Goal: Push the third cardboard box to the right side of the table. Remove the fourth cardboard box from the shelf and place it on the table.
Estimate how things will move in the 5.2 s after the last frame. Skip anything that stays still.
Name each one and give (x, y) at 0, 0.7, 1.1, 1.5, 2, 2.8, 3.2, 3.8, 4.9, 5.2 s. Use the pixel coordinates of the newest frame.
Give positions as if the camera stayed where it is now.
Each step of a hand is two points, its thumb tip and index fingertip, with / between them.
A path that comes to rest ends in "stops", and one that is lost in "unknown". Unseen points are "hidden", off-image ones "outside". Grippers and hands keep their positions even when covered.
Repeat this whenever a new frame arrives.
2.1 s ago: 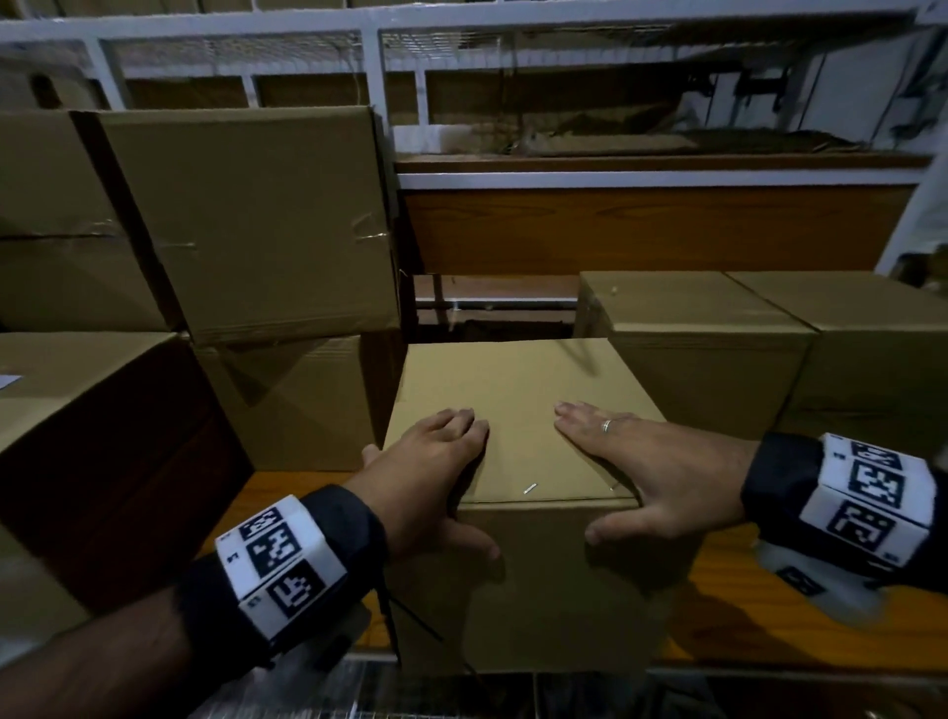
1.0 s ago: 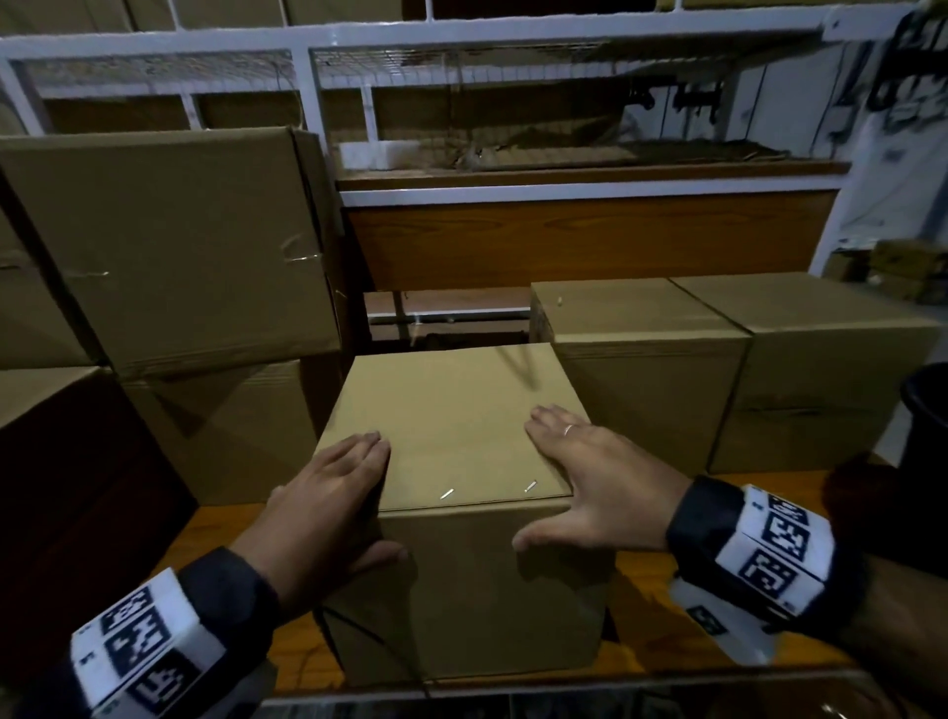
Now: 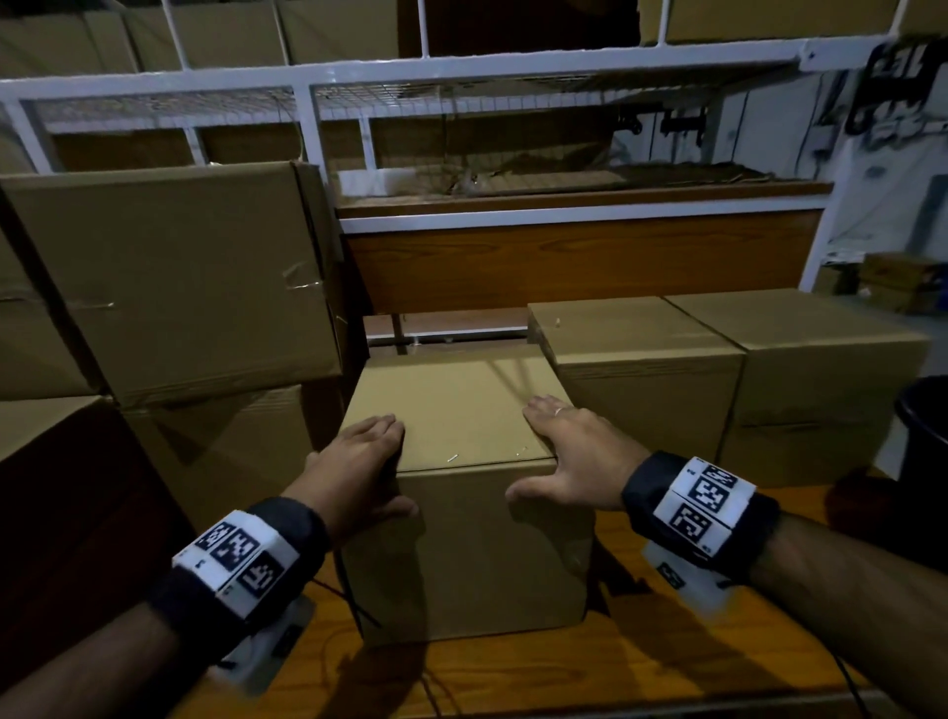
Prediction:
plain cardboard box: (462, 486) (465, 430) (468, 409) (474, 396) (474, 398) (468, 411) stops
brown cardboard box: (185, 282) (185, 282) (185, 282) (185, 282) (185, 282) (185, 282) (185, 282) (185, 282) (211, 286) (211, 286)
left hand: (417, 500)/(406, 413) (432, 428)/(430, 367) (422, 388)/(435, 349) (427, 374)/(441, 341) (430, 380)/(442, 346) (427, 407)/(405, 359) (357, 467)/(329, 393) (209, 502)/(147, 410) (132, 255)/(106, 159) (164, 267)/(119, 167)
right hand: (502, 493)/(518, 399) (500, 420)/(519, 381) (500, 395)/(522, 360) (506, 378)/(526, 353) (509, 380)/(523, 351) (467, 386)/(482, 353) (399, 448)/(417, 394) (256, 465)/(274, 405) (234, 239)/(247, 162) (233, 245)/(243, 166)

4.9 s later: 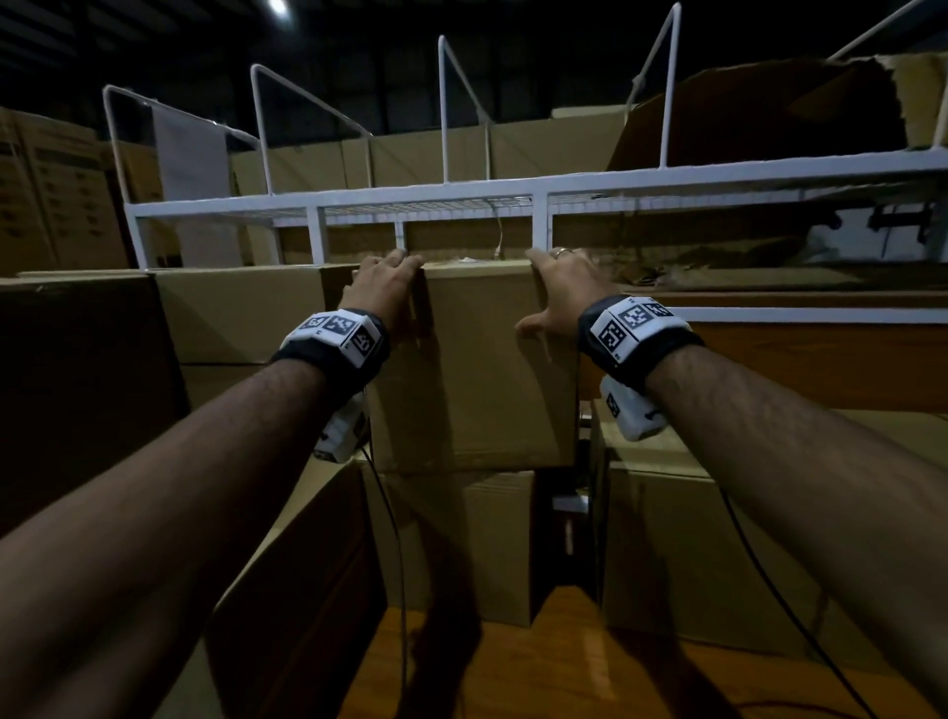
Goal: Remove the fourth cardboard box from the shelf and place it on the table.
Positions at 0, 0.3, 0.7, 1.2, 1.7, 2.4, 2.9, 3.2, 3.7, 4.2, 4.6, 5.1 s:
brown cardboard box: (467, 366) (467, 366) (469, 365) (465, 365) (465, 366) (467, 366) (469, 365) (466, 369) (467, 371) (468, 371) (480, 371) (539, 402)
left hand: (425, 337)/(421, 257) (450, 349)/(429, 264) (454, 348)/(432, 265) (441, 344)/(428, 267) (437, 343)/(429, 272) (418, 323)/(432, 269) (427, 314)/(430, 270) (431, 318)/(426, 273) (435, 343)/(421, 266) (444, 340)/(427, 265) (454, 338)/(435, 259) (504, 379)/(489, 279)
right hand: (516, 329)/(533, 261) (513, 334)/(528, 265) (507, 339)/(522, 269) (511, 348)/(516, 269) (510, 349)/(516, 270) (502, 349)/(511, 266) (504, 331)/(523, 272) (508, 322)/(525, 271) (504, 345)/(519, 264) (498, 335)/(522, 269) (510, 329)/(533, 260) (587, 377)/(620, 286)

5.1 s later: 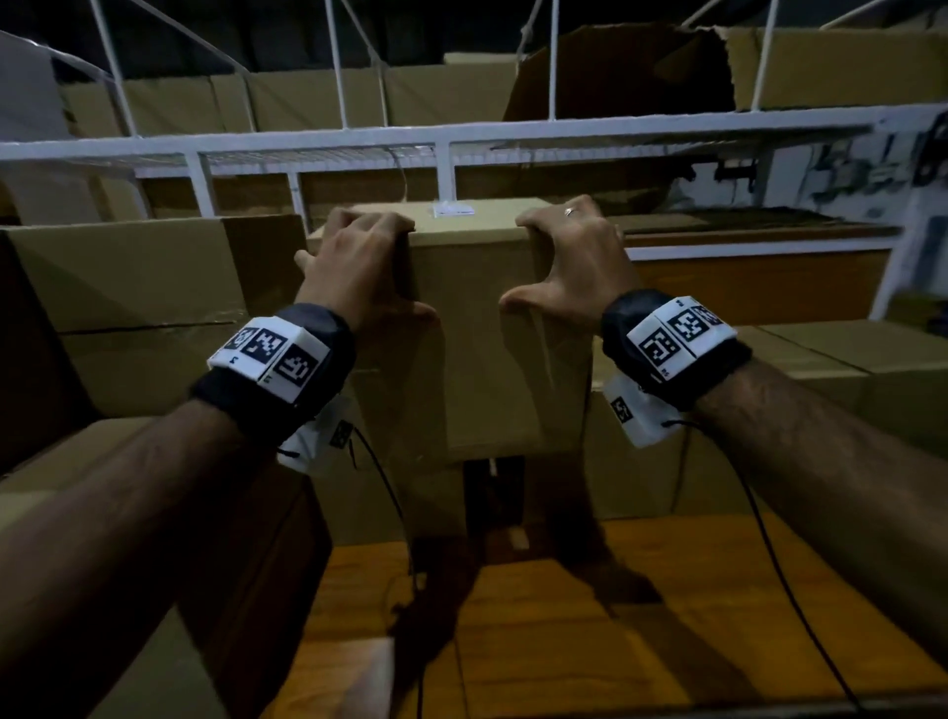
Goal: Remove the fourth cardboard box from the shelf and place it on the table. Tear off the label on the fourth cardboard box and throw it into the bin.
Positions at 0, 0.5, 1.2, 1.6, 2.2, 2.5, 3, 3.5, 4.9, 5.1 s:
brown cardboard box: (459, 334) (538, 405) (889, 707) (857, 649) (852, 626) (864, 622) (808, 596) (797, 594) (803, 582) (808, 585)
white barcode label: (453, 209) (453, 209) (453, 209) (453, 209) (453, 209) (453, 209) (453, 209) (453, 209) (684, 472) (686, 471)
left hand: (430, 308)/(408, 219) (488, 366)/(446, 231) outside/(821, 577) (858, 708)/(820, 581) (890, 641)/(823, 562) (882, 572)/(791, 549) (783, 529)/(715, 462) (791, 515)/(734, 439) (795, 502)/(705, 438) (809, 501)/(704, 438)
right hand: (499, 301)/(521, 223) (584, 355)/(606, 240) outside outside (935, 640)/(896, 525) (941, 613)/(877, 526) (869, 522)/(804, 467) (812, 498)/(761, 452) (747, 461)/(711, 429) (746, 463)/(709, 432)

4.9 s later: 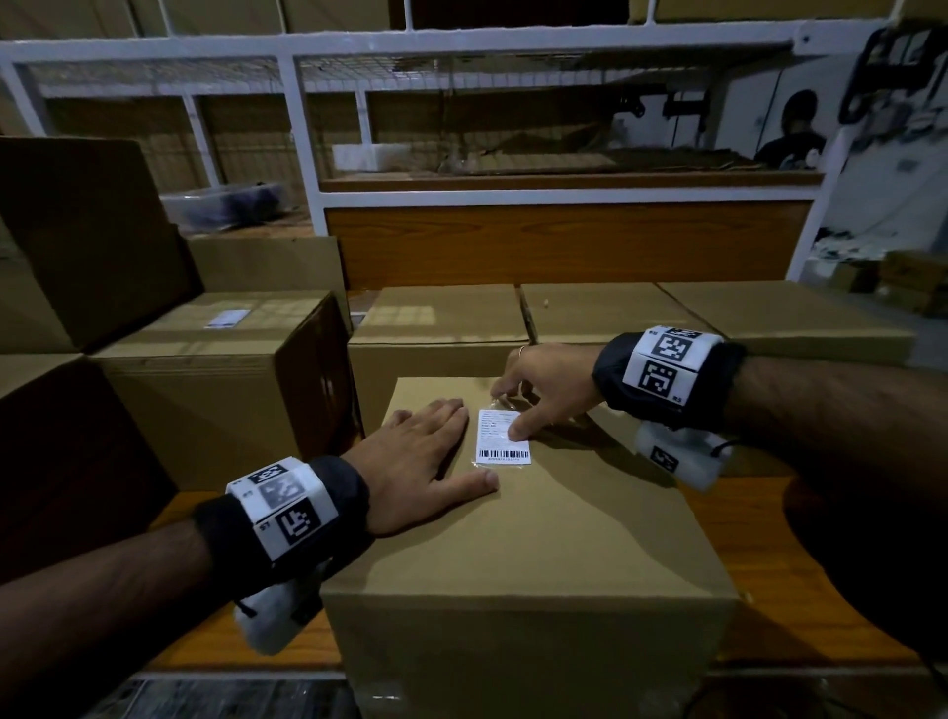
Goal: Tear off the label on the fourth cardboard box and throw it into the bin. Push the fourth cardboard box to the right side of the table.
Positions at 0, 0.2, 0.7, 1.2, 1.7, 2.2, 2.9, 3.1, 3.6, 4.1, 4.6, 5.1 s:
brown cardboard box: (526, 560) (526, 564) (528, 565) (527, 568) (523, 568) (522, 568) (522, 568) (522, 568) (522, 568) (522, 568) (522, 568) (565, 587)
white barcode label: (502, 437) (503, 437) (506, 448) (516, 429) (525, 434) (587, 420) (899, 409) outside outside hidden hidden hidden
left hand: (494, 480)/(472, 405) (494, 480)/(471, 405) (495, 482)/(470, 403) (498, 485)/(469, 403) (496, 485)/(481, 391) (577, 448)/(559, 386) (867, 419)/(845, 424) outside outside outside (818, 400)/(786, 373) (581, 466)/(561, 401)
right hand: (503, 432)/(498, 395) (501, 433)/(492, 399) (499, 415)/(508, 412) (532, 397)/(524, 388) (552, 408)/(535, 382) (615, 388)/(599, 379) (908, 421)/(910, 419) outside outside outside (861, 493)/(818, 453) (665, 638)/(614, 483)

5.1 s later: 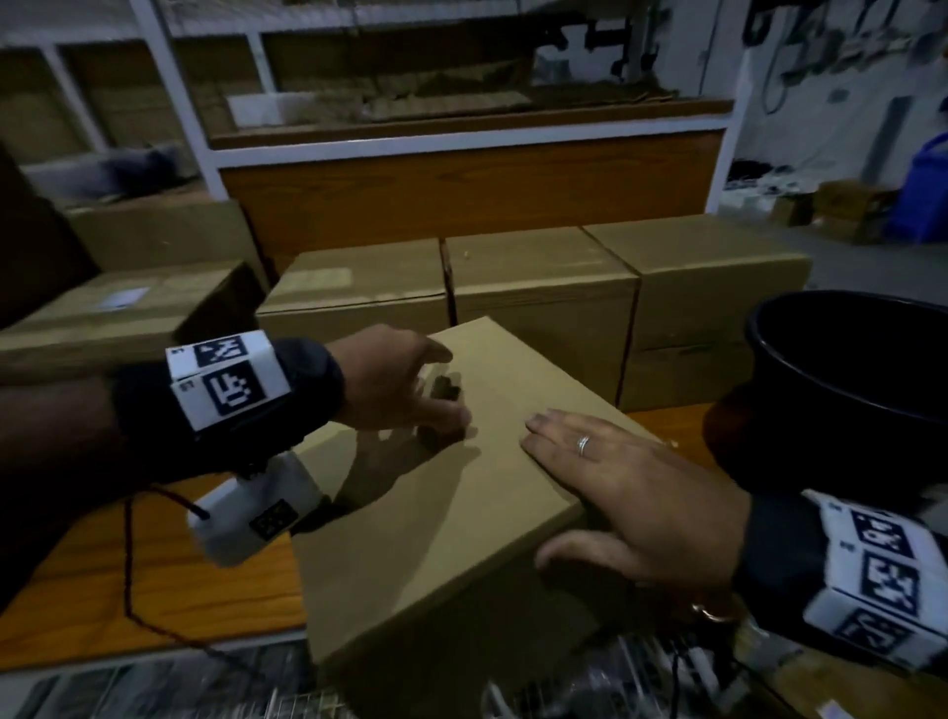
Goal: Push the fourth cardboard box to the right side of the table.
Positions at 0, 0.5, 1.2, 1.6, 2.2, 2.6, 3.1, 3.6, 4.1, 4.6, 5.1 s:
brown cardboard box: (474, 526) (406, 506) (421, 489) (427, 490) (424, 491) (419, 495) (401, 495) (376, 482) (358, 471) stops
left hand: (473, 409)/(461, 349) (366, 432)/(359, 361) (357, 423)/(350, 345) (358, 438)/(352, 345) (359, 436)/(352, 347) (343, 448)/(338, 375) (291, 570)/(305, 436) (270, 564)/(243, 424) (249, 530)/(224, 408) (247, 533)/(220, 412) (279, 516)/(240, 398)
right hand: (537, 559)/(504, 423) (387, 526)/(388, 430) (350, 446)/(343, 388) (379, 423)/(369, 369) (389, 404)/(375, 371) (452, 417)/(433, 376) (480, 510)/(459, 391) (454, 517)/(471, 382) (417, 497)/(449, 374) (416, 499)/(442, 374) (413, 510)/(418, 395)

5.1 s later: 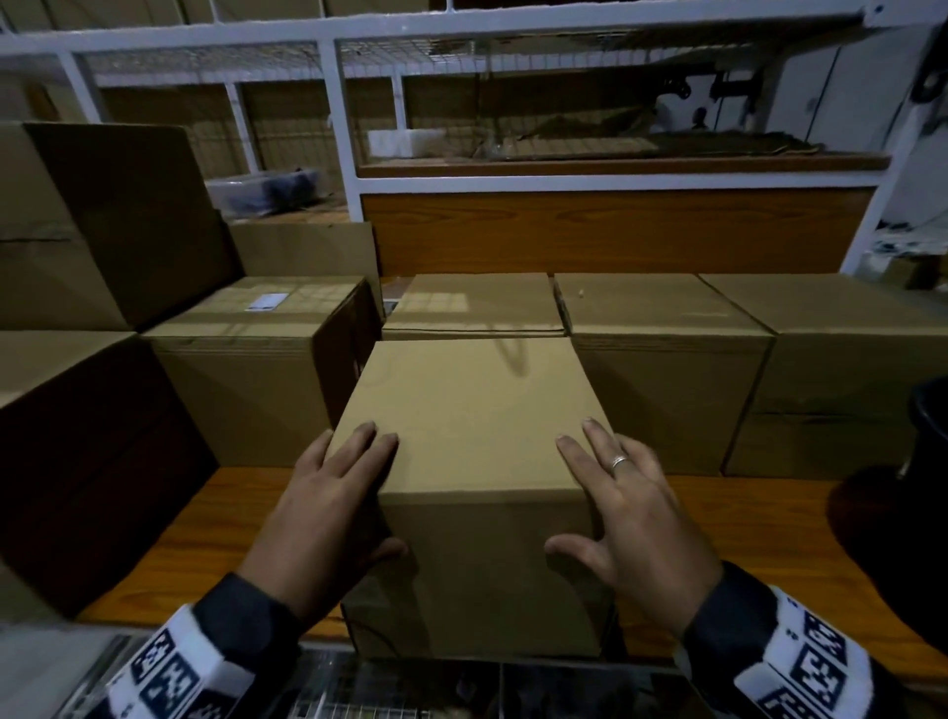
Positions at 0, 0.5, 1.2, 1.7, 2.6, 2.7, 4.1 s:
left hand: (409, 532)/(389, 412) (428, 603)/(419, 457) (447, 538)/(432, 458) (436, 530)/(417, 421) (421, 532)/(402, 403) (419, 531)/(405, 403) (416, 527)/(387, 423)
right hand: (540, 550)/(551, 433) (544, 597)/(542, 466) (534, 559)/(538, 470) (540, 532)/(541, 425) (546, 532)/(545, 405) (541, 531)/(542, 406) (537, 533)/(558, 450)

